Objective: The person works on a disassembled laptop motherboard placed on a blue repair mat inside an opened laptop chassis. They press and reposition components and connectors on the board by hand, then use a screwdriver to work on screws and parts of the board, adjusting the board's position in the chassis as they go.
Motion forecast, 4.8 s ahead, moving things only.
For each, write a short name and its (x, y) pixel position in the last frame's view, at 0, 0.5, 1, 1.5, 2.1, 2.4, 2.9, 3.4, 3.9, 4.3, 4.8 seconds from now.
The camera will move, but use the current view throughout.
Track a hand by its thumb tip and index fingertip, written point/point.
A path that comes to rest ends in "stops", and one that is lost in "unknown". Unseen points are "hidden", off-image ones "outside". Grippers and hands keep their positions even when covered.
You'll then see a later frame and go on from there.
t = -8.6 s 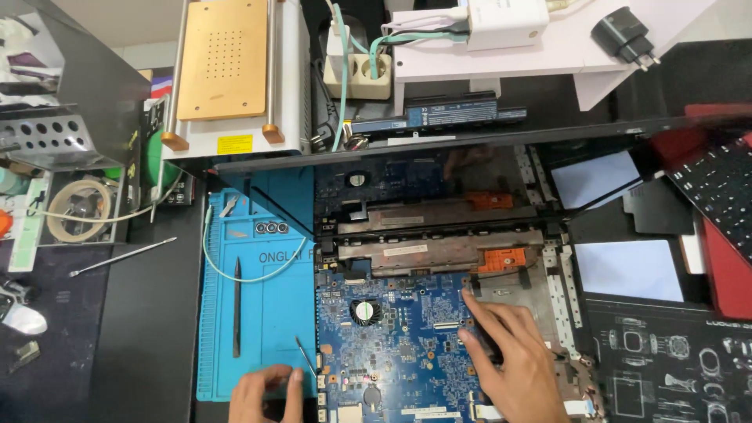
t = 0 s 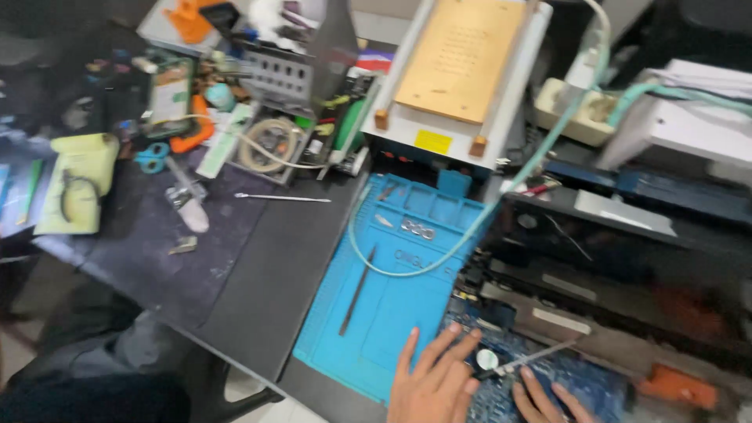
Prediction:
black-handled screwdriver: (508, 368) (501, 369) (494, 358) (481, 361) (491, 369) (490, 370) (502, 368) (498, 362) (453, 375) (440, 401) (439, 411)
left hand: (474, 382)/(460, 386) (470, 375)/(460, 381) (461, 368)/(456, 371) (453, 371)/(456, 373) (464, 381)/(464, 379) (466, 381)/(467, 382) (473, 385)/(474, 384) (468, 379)/(469, 377) (429, 400)/(425, 377) (413, 413)/(410, 392) (413, 420)/(410, 397)

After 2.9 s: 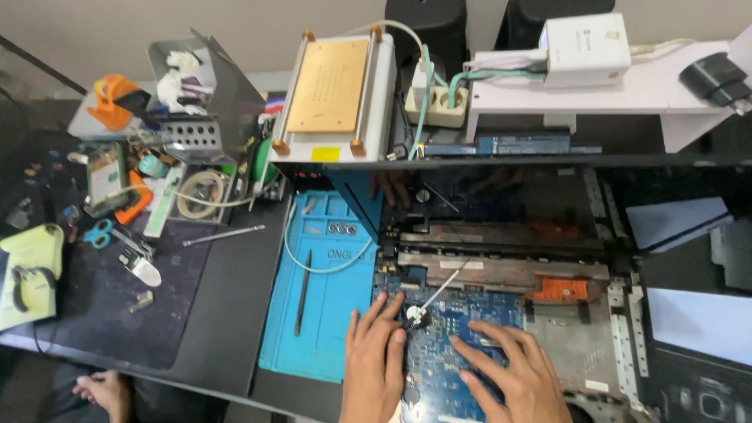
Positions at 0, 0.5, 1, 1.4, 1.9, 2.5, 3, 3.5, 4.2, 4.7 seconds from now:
black-handled screwdriver: (418, 313) (416, 311) (389, 335) (387, 363) (388, 372) (363, 368) (391, 364) stops
left hand: (396, 331)/(401, 332) (394, 329)/(398, 330) (372, 360)/(366, 342) (364, 378)/(360, 363) (366, 385)/(362, 367) (344, 384)/(335, 368) (371, 376)/(372, 370) (371, 371)/(367, 366) stops
right hand: (464, 373)/(453, 340) (463, 371)/(451, 341) (467, 367)/(460, 340) (480, 350)/(478, 327) (480, 353)/(475, 346) (466, 365)/(464, 332) (461, 372)/(452, 342) (461, 372)/(450, 352) (457, 371)/(452, 357) (448, 368)/(451, 356)

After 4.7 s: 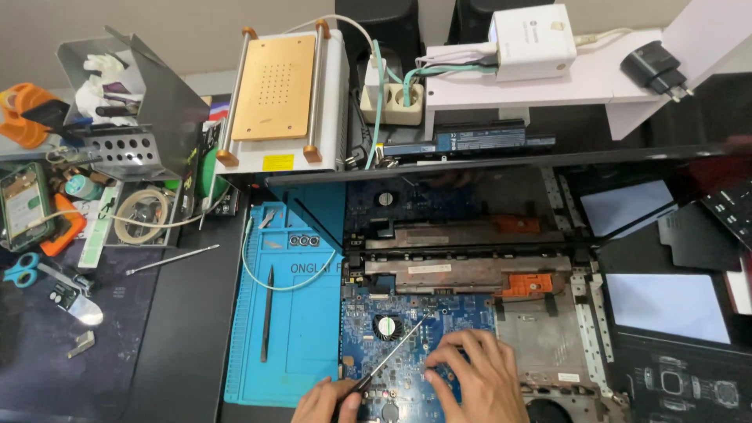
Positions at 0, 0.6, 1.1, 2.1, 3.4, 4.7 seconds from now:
black-handled screwdriver: (371, 374) (373, 368) (374, 373) (375, 372) (375, 372) (372, 357)
right hand: (431, 377)/(433, 365) (433, 375)/(430, 358) (435, 377)/(429, 356) (436, 375)/(429, 356) (434, 375)/(429, 356) (436, 375)/(427, 347)

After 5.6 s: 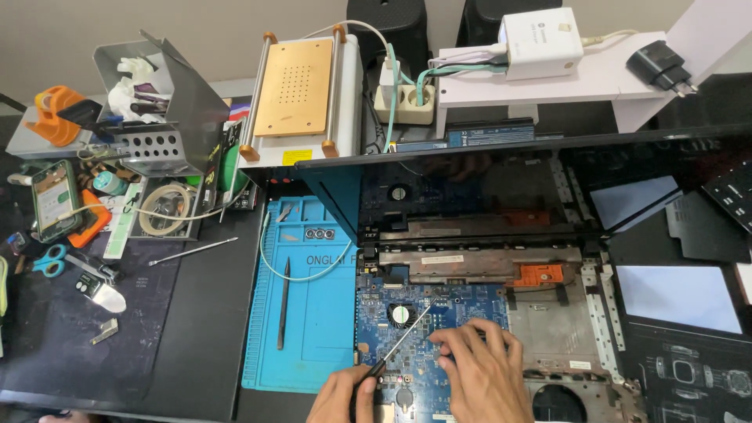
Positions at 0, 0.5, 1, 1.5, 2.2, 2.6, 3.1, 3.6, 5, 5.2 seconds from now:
left hand: (365, 377)/(363, 369) (366, 375)/(365, 367) (365, 376)/(364, 370) (366, 375)/(367, 369) (366, 374)/(368, 369) (366, 373)/(368, 369) (368, 375)/(368, 368) (367, 377)/(364, 375) (373, 389)/(369, 386) (370, 382)/(371, 380)

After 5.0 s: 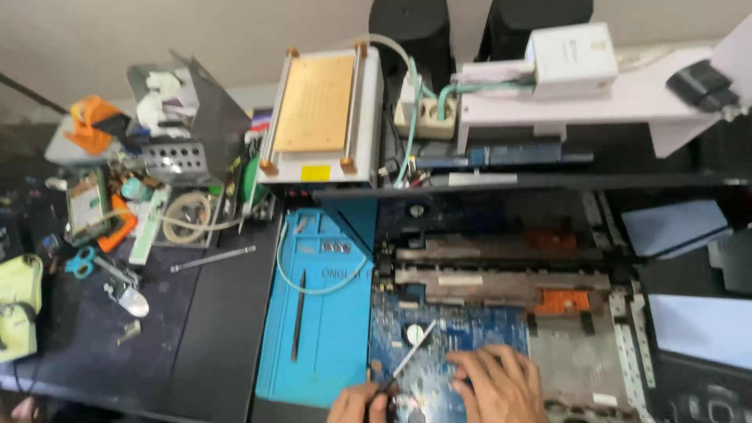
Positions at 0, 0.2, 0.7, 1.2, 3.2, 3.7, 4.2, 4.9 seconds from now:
left hand: (385, 400)/(382, 396) (383, 395)/(383, 391) (379, 390)/(378, 388) (379, 385)/(381, 384) unknown
right hand: (460, 391)/(450, 356) (458, 387)/(449, 355) (456, 386)/(445, 352) (459, 384)/(446, 352) (452, 379)/(450, 372) (457, 390)/(452, 375) (459, 388)/(449, 370) (456, 379)/(446, 363)

